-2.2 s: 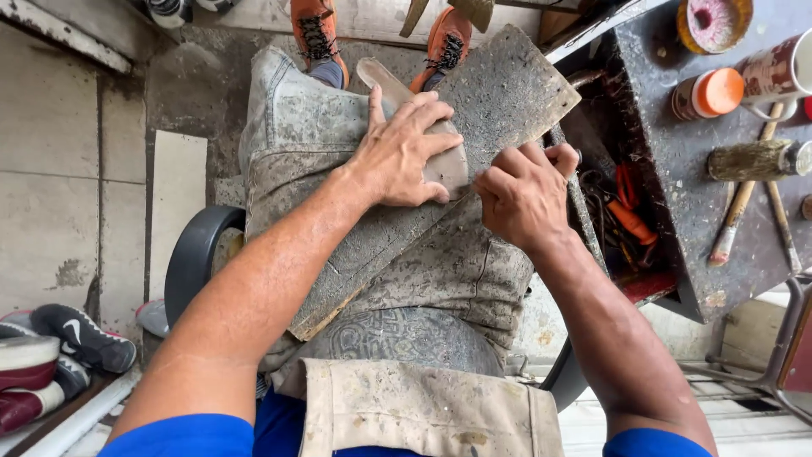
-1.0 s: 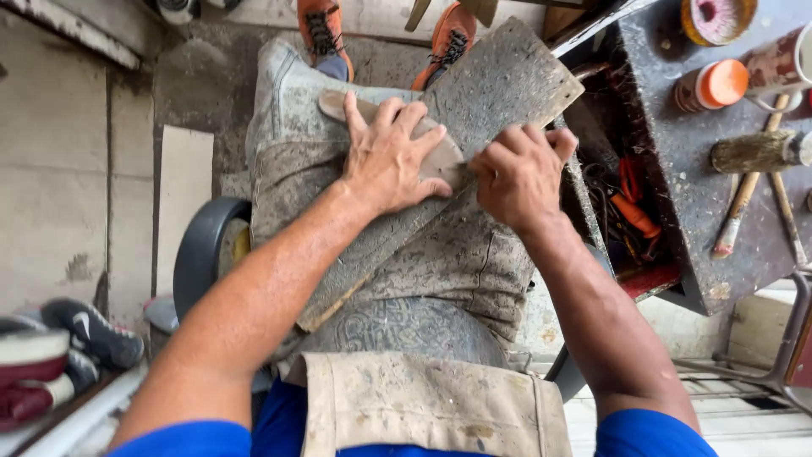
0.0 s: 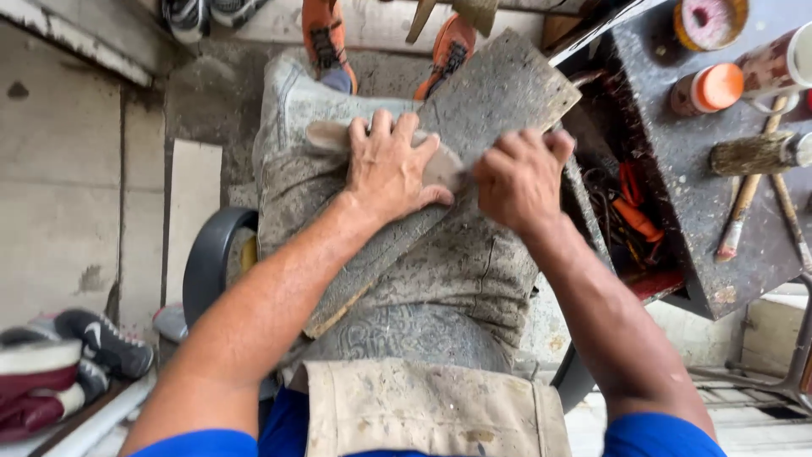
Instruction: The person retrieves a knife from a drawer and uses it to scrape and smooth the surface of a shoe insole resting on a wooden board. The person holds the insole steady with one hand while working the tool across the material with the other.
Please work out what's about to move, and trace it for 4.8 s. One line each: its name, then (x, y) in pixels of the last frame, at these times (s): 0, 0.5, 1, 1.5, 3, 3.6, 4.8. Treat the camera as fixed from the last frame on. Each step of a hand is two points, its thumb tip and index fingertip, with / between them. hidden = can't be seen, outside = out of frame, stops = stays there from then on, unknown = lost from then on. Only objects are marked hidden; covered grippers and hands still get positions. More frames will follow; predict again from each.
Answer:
tan shoe insole: (391, 152) (388, 186) (396, 202) (388, 204) (385, 203) (381, 201) (372, 188)
small dark-handled knife: (490, 170) (521, 194) (480, 164) (480, 167) (488, 182) (494, 219) (491, 184)
left hand: (454, 207)/(431, 150) (448, 213)/(413, 161) (443, 211)/(434, 150) (449, 210)/(444, 163) (452, 211)/(433, 184) (442, 220)/(431, 170) (421, 213)/(420, 184)
right hand: (477, 170)/(488, 184) (505, 183)/(515, 195) (463, 165)/(472, 158) (462, 164)/(475, 169) (477, 171)/(486, 180) (472, 213)/(481, 213) (484, 188)/(481, 183)

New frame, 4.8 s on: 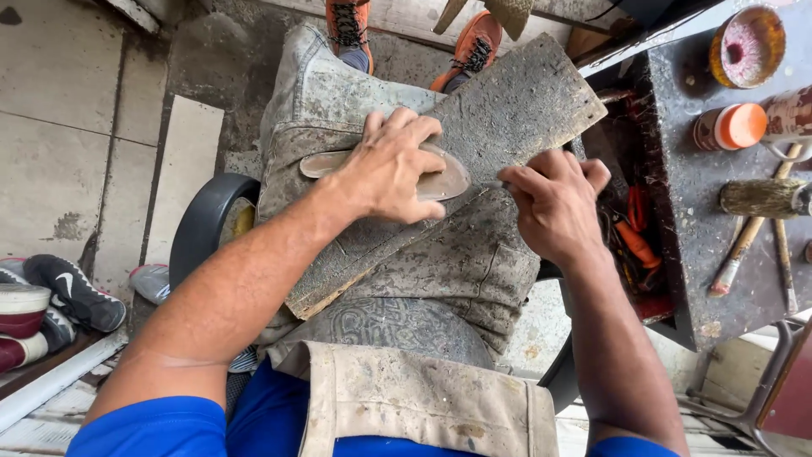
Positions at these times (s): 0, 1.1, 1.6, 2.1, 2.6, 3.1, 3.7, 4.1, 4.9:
tan shoe insole: (388, 170) (389, 168) (391, 171) (403, 195) (402, 197) (404, 198) (405, 199) (409, 199) (412, 200)
small dark-handled knife: (513, 183) (497, 175) (495, 193) (498, 176) (486, 187) (486, 192) (486, 197) (488, 198) (472, 217)
left hand: (436, 203)/(438, 173) (439, 198)/(440, 162) (445, 200)/(440, 163) (453, 203)/(436, 169) (454, 205)/(432, 170) (459, 207)/(432, 171) (455, 209)/(431, 169) (456, 220)/(432, 168) (448, 222)/(433, 166)
right hand: (505, 186)/(503, 180) (483, 161)/(496, 179) (487, 181)/(491, 200) (493, 164)/(495, 186) (494, 183)/(488, 194) (493, 189)/(488, 203) (495, 192)/(491, 205) (491, 188)/(490, 203) (474, 208)/(477, 222)

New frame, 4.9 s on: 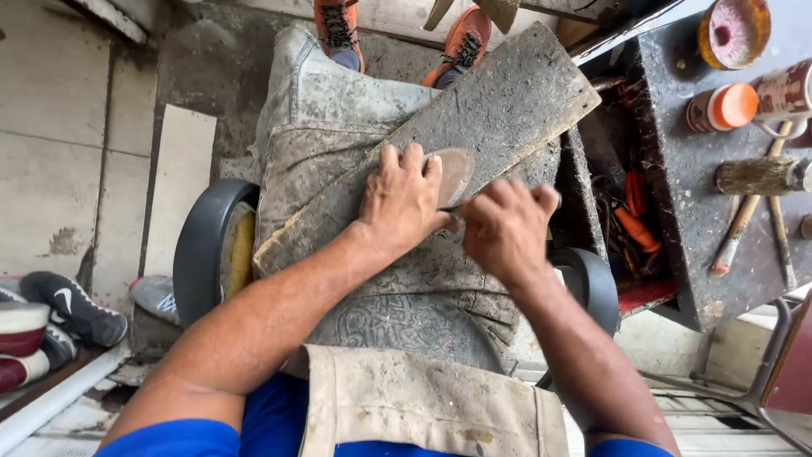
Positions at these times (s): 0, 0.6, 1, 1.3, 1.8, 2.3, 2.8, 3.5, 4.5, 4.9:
tan shoe insole: (414, 197) (387, 142) (389, 151) (386, 148) (389, 149) (389, 149) (393, 145) (392, 149) (430, 193) (429, 194)
small dark-handled knife: (475, 209) (520, 172) (486, 172) (480, 170) (482, 163) (481, 151) (501, 167) (493, 167) (497, 132) (491, 171)
left hand: (451, 217)/(433, 162) (440, 189)/(439, 162) (437, 189)/(443, 152) (438, 189)/(441, 152) (442, 191)/(441, 152) (442, 189)/(442, 152) (441, 189)/(442, 153) (444, 192)/(441, 156) (454, 186)/(435, 135) (451, 187)/(434, 132)
right hand: (476, 201)/(480, 215) (501, 169)/(514, 172) (476, 165)/(483, 180) (472, 164)/(478, 178) (477, 161)/(483, 174) (481, 147)/(486, 163) (490, 158)/(498, 173) (492, 171)/(496, 183) (494, 136)/(497, 150) (490, 166)/(490, 178)

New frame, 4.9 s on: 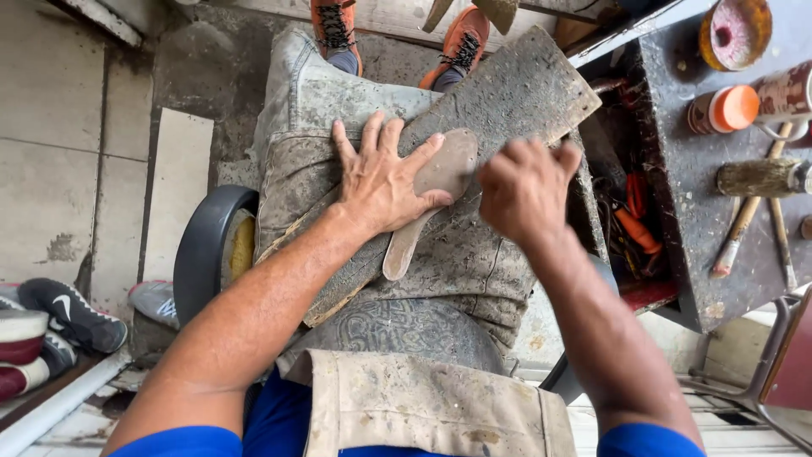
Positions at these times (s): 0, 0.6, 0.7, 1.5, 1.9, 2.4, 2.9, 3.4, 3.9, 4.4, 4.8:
tan shoe insole: (430, 199) (432, 196) (429, 198) (455, 158) (451, 159) (449, 166) (451, 155) (470, 118) (483, 109) stops
small dark-handled knife: (492, 175) (497, 148) (484, 184) (507, 121) (495, 140) (491, 148) (469, 188) (508, 132) (500, 135) (503, 133) (489, 159)
left hand: (452, 192)/(434, 137) (460, 210)/(435, 138) (455, 211)/(434, 138) (475, 208)/(460, 106) (461, 217)/(448, 102) (460, 215)/(449, 103) (456, 239)/(448, 101) (451, 214)/(487, 93) (471, 195)/(467, 76) (464, 197)/(470, 85) (467, 203)/(469, 89)
right hand: (490, 171)/(491, 182) (495, 158)/(493, 165) (486, 181)/(484, 189) (506, 122)/(509, 127) (491, 150)/(494, 157) (489, 154)/(490, 158) (474, 186)/(475, 190) (501, 137)/(511, 125) (503, 128)/(499, 141) (505, 139)/(505, 142) (494, 148)/(485, 160)

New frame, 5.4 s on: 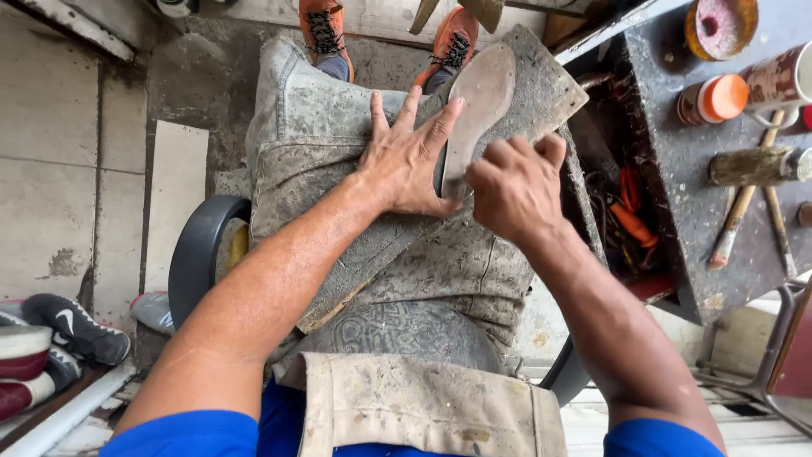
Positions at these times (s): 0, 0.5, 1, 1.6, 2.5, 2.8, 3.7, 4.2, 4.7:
small dark-handled knife: (480, 175) (479, 150) (471, 193) (478, 169) (473, 170) (479, 172) (477, 177) (473, 190) (473, 150)
left hand: (466, 205)/(458, 93) (468, 212)/(457, 96) (463, 205)/(461, 98) (451, 208)/(461, 97) (452, 207)/(461, 99) (443, 206)/(467, 122) (445, 209)/(464, 132) (443, 211)/(464, 110) (440, 211)/(458, 102)
right hand: (483, 163)/(474, 176) (469, 154)/(471, 161) (477, 183)/(466, 191) (479, 163)/(480, 170) (473, 164)/(476, 173) (475, 169)/(478, 182) (487, 175)/(480, 192) (480, 181)/(479, 195) (470, 157)/(472, 168)

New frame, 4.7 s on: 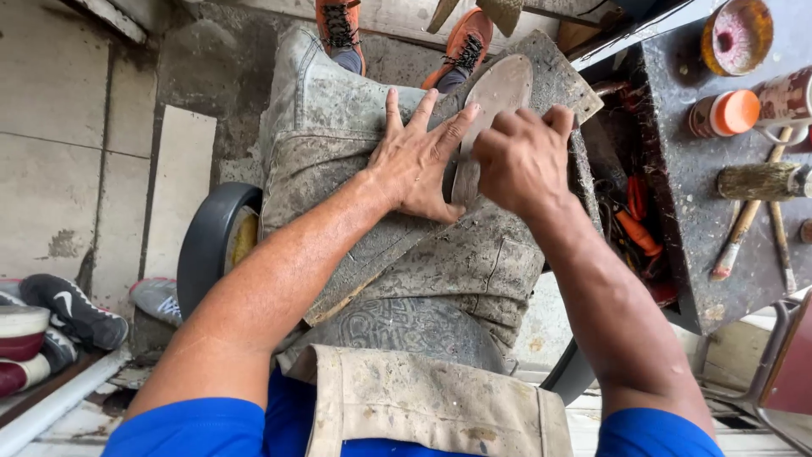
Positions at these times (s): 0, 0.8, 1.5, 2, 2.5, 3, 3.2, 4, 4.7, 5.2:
tan shoe insole: (488, 124) (489, 127) (492, 125) (484, 139) (500, 98) (465, 139) (462, 160) (421, 201) (405, 204) (403, 206)
small dark-handled knife: (487, 151) (492, 181) (495, 192) (490, 195) (475, 224) (543, 208) (553, 205) (514, 226) (493, 138) (484, 157)
left hand: (451, 211)/(475, 103) (448, 165)/(483, 137) (468, 169)/(483, 141) (465, 168)/(482, 142) (468, 157)/(488, 135) (452, 168)/(448, 176) (460, 161)/(454, 161) (431, 203)/(420, 213) (444, 189)/(451, 145) (442, 188)/(450, 139)
right hand: (484, 158)/(485, 169) (504, 183)/(496, 195) (489, 192)/(494, 205) (506, 192)/(492, 200) (472, 223)/(480, 233) (546, 204)/(544, 197) (555, 200)/(552, 190) (507, 229)/(504, 221) (490, 138)/(499, 147) (481, 147)/(490, 160)

